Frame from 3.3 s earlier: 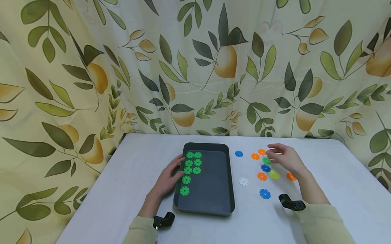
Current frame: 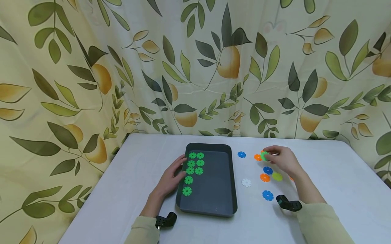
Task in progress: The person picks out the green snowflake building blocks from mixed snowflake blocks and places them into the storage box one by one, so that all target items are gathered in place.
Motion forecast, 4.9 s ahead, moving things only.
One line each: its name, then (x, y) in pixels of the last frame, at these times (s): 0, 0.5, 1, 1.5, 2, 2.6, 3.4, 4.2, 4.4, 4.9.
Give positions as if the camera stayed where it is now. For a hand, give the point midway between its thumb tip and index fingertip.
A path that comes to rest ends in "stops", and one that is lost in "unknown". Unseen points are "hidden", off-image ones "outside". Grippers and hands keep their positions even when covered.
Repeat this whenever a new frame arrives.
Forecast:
green snowflake block: (265, 156) (253, 153) (242, 152) (229, 153) (216, 155) (204, 166) (198, 174) (197, 179) stops
right hand: (270, 153) (259, 150) (248, 149) (235, 150) (222, 153) (211, 163) (204, 171) (205, 175) (206, 175) (209, 173)

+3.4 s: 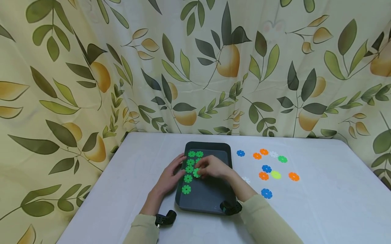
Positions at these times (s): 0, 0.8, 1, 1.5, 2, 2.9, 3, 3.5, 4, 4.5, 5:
right hand: (203, 170) (205, 174) (206, 174) (208, 171) (212, 165) (237, 155) (241, 155) (258, 153) (271, 152) (284, 151) (291, 152)

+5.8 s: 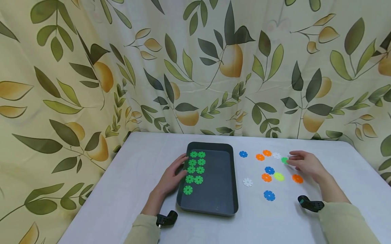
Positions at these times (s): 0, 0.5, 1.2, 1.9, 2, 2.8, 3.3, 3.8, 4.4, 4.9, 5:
green snowflake block: (285, 160) (286, 160) (284, 160) (286, 160) (285, 160) (285, 161) (283, 160) (272, 156) (252, 154) (236, 154) (233, 155)
right hand: (295, 158) (292, 160) (290, 158) (290, 159) (291, 159) (293, 159) (290, 157) (278, 152) (259, 150) (244, 151) (241, 151)

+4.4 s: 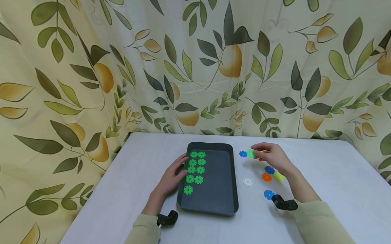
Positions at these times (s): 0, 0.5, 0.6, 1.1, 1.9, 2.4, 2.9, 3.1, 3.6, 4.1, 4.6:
green snowflake block: (252, 153) (236, 154) (233, 154) (220, 160) (202, 171) (199, 181) (199, 188) stops
right hand: (259, 150) (244, 150) (241, 151) (228, 157) (209, 167) (207, 177) (206, 184) (205, 185) (207, 185) (208, 182) (210, 176)

